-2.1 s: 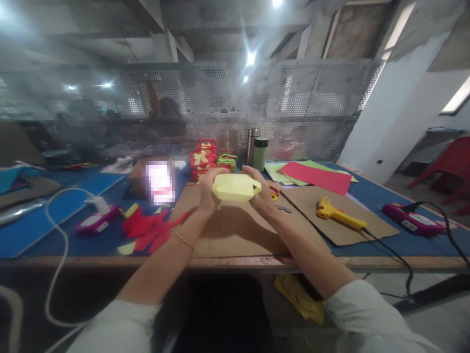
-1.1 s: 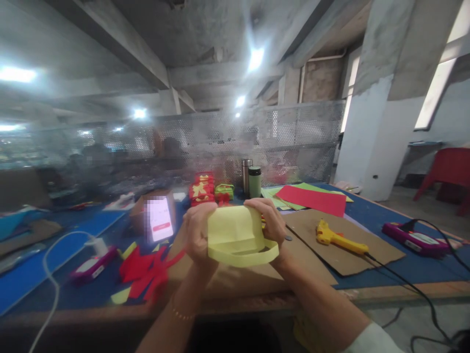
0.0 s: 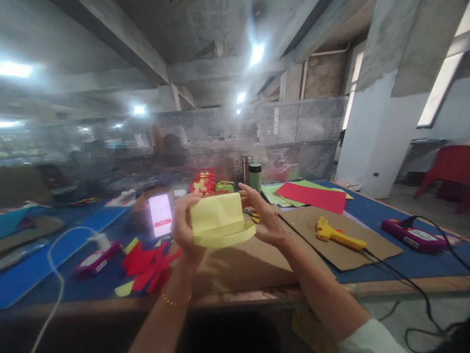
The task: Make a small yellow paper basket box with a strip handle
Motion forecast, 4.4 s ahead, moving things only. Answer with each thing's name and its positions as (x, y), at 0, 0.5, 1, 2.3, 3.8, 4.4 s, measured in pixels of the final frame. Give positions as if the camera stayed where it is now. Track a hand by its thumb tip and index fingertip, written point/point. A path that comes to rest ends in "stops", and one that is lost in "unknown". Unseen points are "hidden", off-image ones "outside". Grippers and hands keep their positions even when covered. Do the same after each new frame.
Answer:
yellow paper basket with strip handle: (219, 220) (226, 222) (223, 224) (233, 221) (231, 227) (228, 218)
left hand: (203, 206)/(201, 201) (211, 209)/(211, 203) (211, 211)/(208, 204) (202, 221)/(208, 203) (205, 214)/(206, 215) (211, 204)/(208, 216)
right hand: (237, 220)/(237, 187) (245, 204)/(238, 202) (244, 210)/(238, 207) (244, 207)/(244, 209) (241, 214)/(242, 215) (250, 210)/(239, 209)

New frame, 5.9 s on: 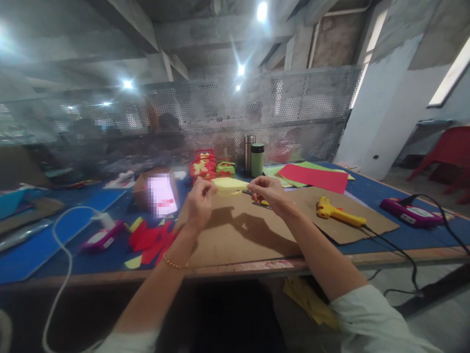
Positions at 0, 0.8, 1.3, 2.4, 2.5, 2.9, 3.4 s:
left hand: (215, 187)/(213, 193) (215, 189)/(214, 192) (216, 188)/(215, 192) (214, 187)/(213, 191) (214, 187)/(213, 191) (219, 190)/(217, 182) (216, 189)/(216, 183)

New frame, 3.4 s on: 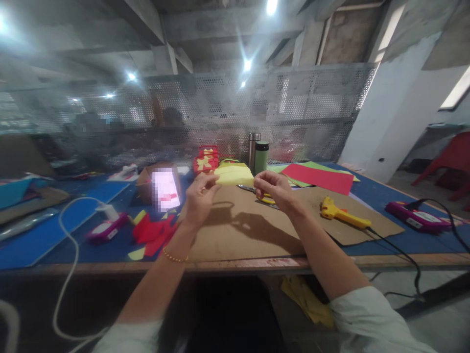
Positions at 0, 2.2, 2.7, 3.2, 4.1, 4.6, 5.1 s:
right hand: (252, 179)/(256, 185) (248, 187)/(241, 180) (248, 189)/(241, 182) (248, 189)/(243, 183) (245, 184)/(250, 187) stops

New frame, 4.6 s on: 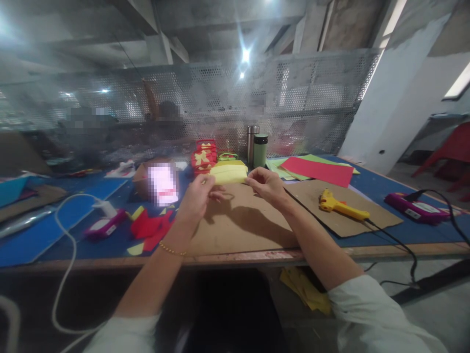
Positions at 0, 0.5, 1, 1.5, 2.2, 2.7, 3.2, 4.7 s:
yellow paper basket with strip handle: (228, 173) (230, 176) (229, 175) (227, 173) (237, 183) (236, 187) (234, 190) (239, 197)
left hand: (217, 174)/(214, 180) (213, 177)/(209, 184) (212, 176)/(209, 184) (213, 170)/(219, 178) (231, 192)/(230, 187) (226, 187)/(220, 190) unknown
right hand: (241, 178)/(250, 183) (242, 179)/(249, 183) (244, 179)/(250, 183) (241, 184)/(248, 186) (239, 180)/(240, 179) (238, 186)/(239, 181) (249, 170)/(250, 168) (240, 191)/(235, 191)

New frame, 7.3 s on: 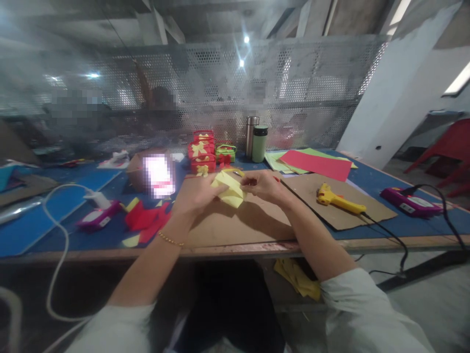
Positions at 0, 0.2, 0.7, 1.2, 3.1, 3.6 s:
yellow paper basket with strip handle: (229, 188) (230, 190) (236, 195) (235, 196) (224, 184) (226, 185)
right hand: (242, 189)/(242, 190) (239, 187)/(240, 191) (237, 188)/(242, 189) (238, 186)/(235, 191) (225, 195)/(224, 175) (231, 194)/(223, 176)

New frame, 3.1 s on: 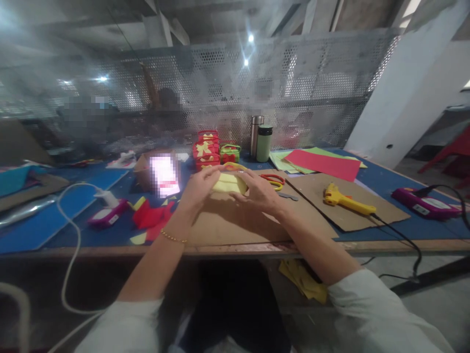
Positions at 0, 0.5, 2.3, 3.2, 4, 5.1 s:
yellow paper basket with strip handle: (228, 183) (231, 184) (232, 181) (234, 172) (241, 175) (234, 180)
left hand: (221, 175)/(223, 169) (226, 193)/(230, 177) (228, 173)/(231, 170) (226, 171)/(226, 166) (229, 170)/(231, 177) (223, 169)/(227, 176)
right hand: (229, 195)/(228, 175) (235, 193)/(227, 176) (238, 192)/(232, 174) (232, 182)/(233, 178) (244, 170)/(248, 167) (236, 180)/(240, 172)

